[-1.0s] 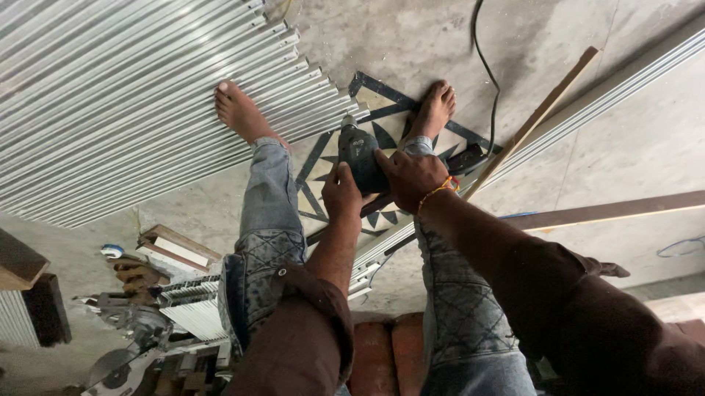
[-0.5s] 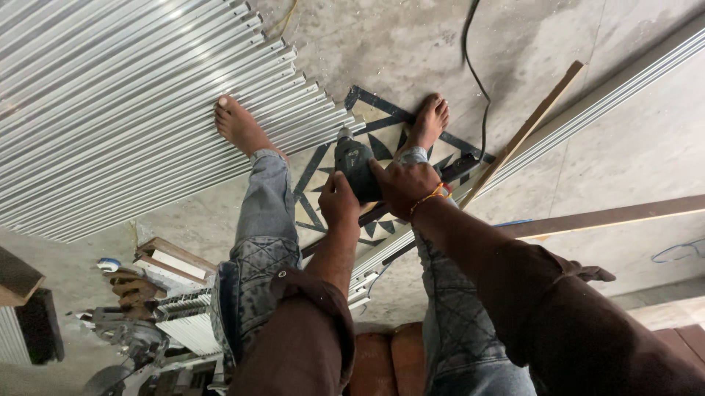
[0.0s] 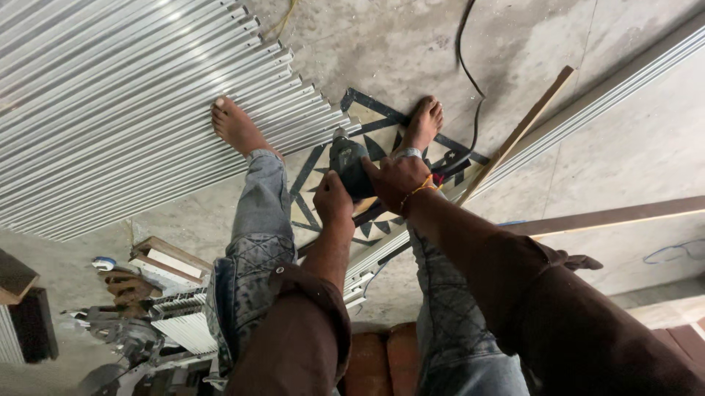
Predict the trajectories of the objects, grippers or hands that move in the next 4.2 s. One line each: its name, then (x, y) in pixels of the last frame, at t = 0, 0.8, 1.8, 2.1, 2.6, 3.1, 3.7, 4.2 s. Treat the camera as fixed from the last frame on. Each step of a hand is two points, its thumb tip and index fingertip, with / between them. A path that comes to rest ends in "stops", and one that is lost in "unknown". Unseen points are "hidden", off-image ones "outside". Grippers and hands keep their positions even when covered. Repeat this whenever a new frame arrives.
dark corded electric drill: (350, 166) (347, 165) (359, 176) (355, 173) (355, 171) (358, 177) (413, 256) (656, 245)
left hand: (330, 171)/(337, 169) (329, 178)/(338, 182) (341, 183)/(344, 182) (333, 178)/(342, 178) (334, 175)/(343, 176) (339, 182)/(351, 184) (387, 274)/(377, 241) outside/(245, 382)
right hand: (379, 183)/(365, 157) (378, 182)/(367, 158) (389, 198)/(378, 171) (385, 193)/(373, 166) (381, 182)/(371, 159) (380, 174)/(369, 150) (465, 315)/(448, 256) (664, 312)/(683, 242)

